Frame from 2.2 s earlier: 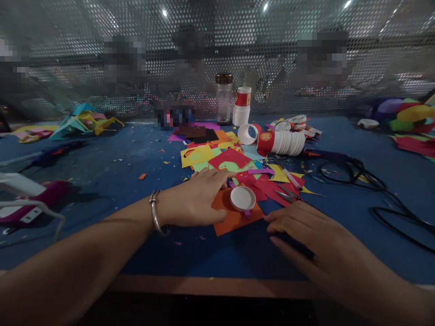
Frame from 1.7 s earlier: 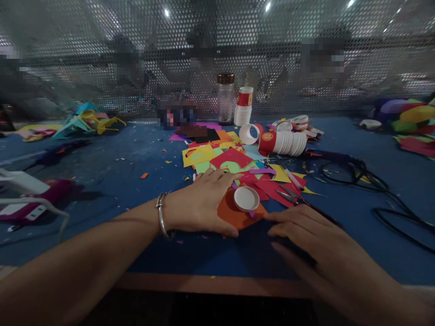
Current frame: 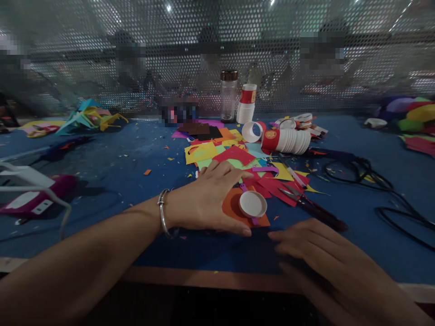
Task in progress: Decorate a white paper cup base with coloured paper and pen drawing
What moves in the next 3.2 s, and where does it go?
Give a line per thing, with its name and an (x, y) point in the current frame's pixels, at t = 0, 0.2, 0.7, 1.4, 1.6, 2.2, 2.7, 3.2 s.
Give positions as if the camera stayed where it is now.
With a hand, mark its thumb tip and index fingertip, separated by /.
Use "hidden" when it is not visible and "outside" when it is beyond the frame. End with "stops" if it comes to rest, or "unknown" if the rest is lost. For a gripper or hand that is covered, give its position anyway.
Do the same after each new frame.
white paper cup base: (253, 204) (253, 204) (251, 203) (248, 196) (248, 196) (248, 198) stops
orange paper square: (238, 208) (241, 220) stops
left hand: (255, 240)/(254, 181) (264, 238)/(261, 189) (261, 220)/(262, 194) (256, 212)/(258, 184) (257, 212)/(258, 185) (255, 210)/(258, 195) (253, 212)/(257, 194) (254, 211)/(260, 201)
right hand: (285, 262)/(271, 256) (286, 258)/(271, 252) (282, 255)/(269, 251) (281, 255)/(269, 250) (282, 256)/(270, 251) (280, 254)/(269, 249) (281, 255)/(270, 250) (286, 253)/(272, 248)

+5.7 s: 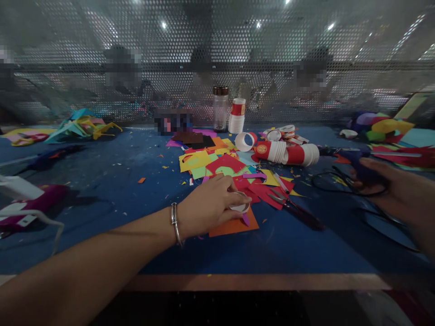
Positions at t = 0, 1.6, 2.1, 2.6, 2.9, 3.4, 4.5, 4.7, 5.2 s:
dark blue hot glue gun: (355, 158) hidden hidden (385, 184) (376, 183) (362, 161) (301, 153) (293, 159) (288, 168)
left hand: (243, 216)/(249, 204) (243, 216)/(249, 203) (240, 215)/(249, 202) (233, 240)/(231, 182) (230, 237)/(234, 185) (253, 220)/(245, 186) (245, 211)/(244, 201) (245, 210)/(245, 205) (244, 208)/(241, 209)

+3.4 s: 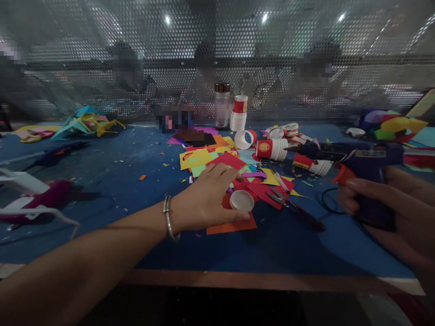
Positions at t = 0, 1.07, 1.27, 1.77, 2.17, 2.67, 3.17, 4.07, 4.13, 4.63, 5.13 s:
dark blue hot glue gun: (362, 163) (302, 154) (293, 161) (288, 170) (282, 174) (279, 177) (279, 179) (285, 182) (286, 182) (291, 189) (298, 197)
left hand: (250, 220)/(243, 186) (242, 211)/(241, 200) (242, 210)/(243, 205) (242, 207)/(239, 209) (242, 206)/(238, 208) (241, 207)/(238, 208) (243, 205)/(239, 207) (241, 208)/(239, 210) stops
right hand: (337, 189)/(358, 189) (288, 169)/(302, 186) (286, 174)/(302, 194) (282, 184)/(299, 205) (277, 189)/(289, 199) (272, 189)/(292, 203) (270, 190)/(297, 204) (277, 192)/(302, 206) (277, 193)/(302, 207) (286, 201)/(308, 215) (291, 210)/(311, 226)

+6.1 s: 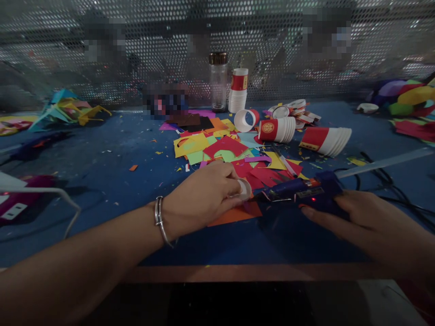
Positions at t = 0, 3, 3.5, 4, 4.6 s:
white paper cup base: (243, 189) (236, 192) (229, 209) (229, 205) (238, 206)
orange paper square: (237, 213) (219, 195) (222, 196) (224, 192) (246, 195)
dark blue hot glue gun: hidden hidden hidden (359, 169) (310, 169)
left hand: (247, 199)/(240, 199) (209, 185)/(224, 171) (230, 187)/(248, 166) (220, 183)/(237, 165) (235, 199)/(237, 201)

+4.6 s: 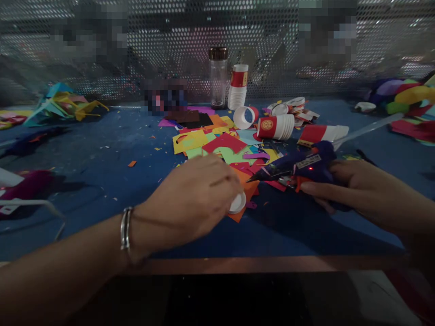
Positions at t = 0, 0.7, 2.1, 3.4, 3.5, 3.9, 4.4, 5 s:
orange paper square: (245, 191) (231, 185) stops
dark blue hot glue gun: (307, 165) (268, 155) (253, 152) (265, 152) (267, 152) (275, 155) (284, 160) (293, 167)
left hand: (234, 194)/(236, 196) (230, 219)/(236, 217) (225, 223)/(237, 212) (228, 224)/(237, 216) (227, 224)/(237, 216) (223, 224)/(237, 219) (224, 225)/(235, 218) (227, 224)/(236, 218)
right hand: (296, 186)/(327, 210) (264, 177)/(287, 186) (253, 173)/(276, 167) (267, 169)/(284, 168) (269, 169)/(287, 169) (272, 172)/(295, 172) (281, 175)/(303, 178) (291, 184)/(312, 190)

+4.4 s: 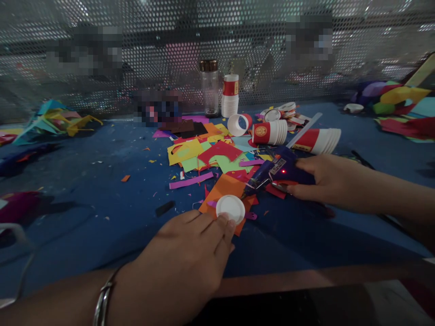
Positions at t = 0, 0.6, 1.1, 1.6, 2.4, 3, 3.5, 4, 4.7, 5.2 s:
white paper cup base: (230, 210) (230, 210) (230, 209) (230, 210) (233, 212) (230, 211) (229, 211) (227, 210) (231, 189) (224, 165)
orange paper square: (228, 197) (228, 197) (228, 197) (228, 197) (228, 197) (229, 198) (228, 198) (226, 195) (226, 170) (217, 155)
dark blue hot glue gun: (280, 168) (289, 176) (295, 182) (306, 175) (416, 151) (366, 157) (360, 159) stops
left hand: (222, 242)/(234, 233) (225, 241)/(235, 232) (220, 240)/(233, 235) (228, 241)/(231, 233) (227, 224)/(231, 221) (216, 178)/(211, 176) (225, 188)/(217, 182) (222, 178)/(218, 179) (232, 198)/(216, 195) (227, 167)/(225, 170)
right hand: (279, 184)/(302, 185) (289, 192)/(311, 198) (293, 199)/(315, 206) (294, 196)/(324, 204) (385, 163)/(409, 168) (341, 152)/(355, 166) (365, 151)/(374, 153) (243, 176)/(250, 180) (237, 160)/(251, 168) (249, 152)/(249, 151)

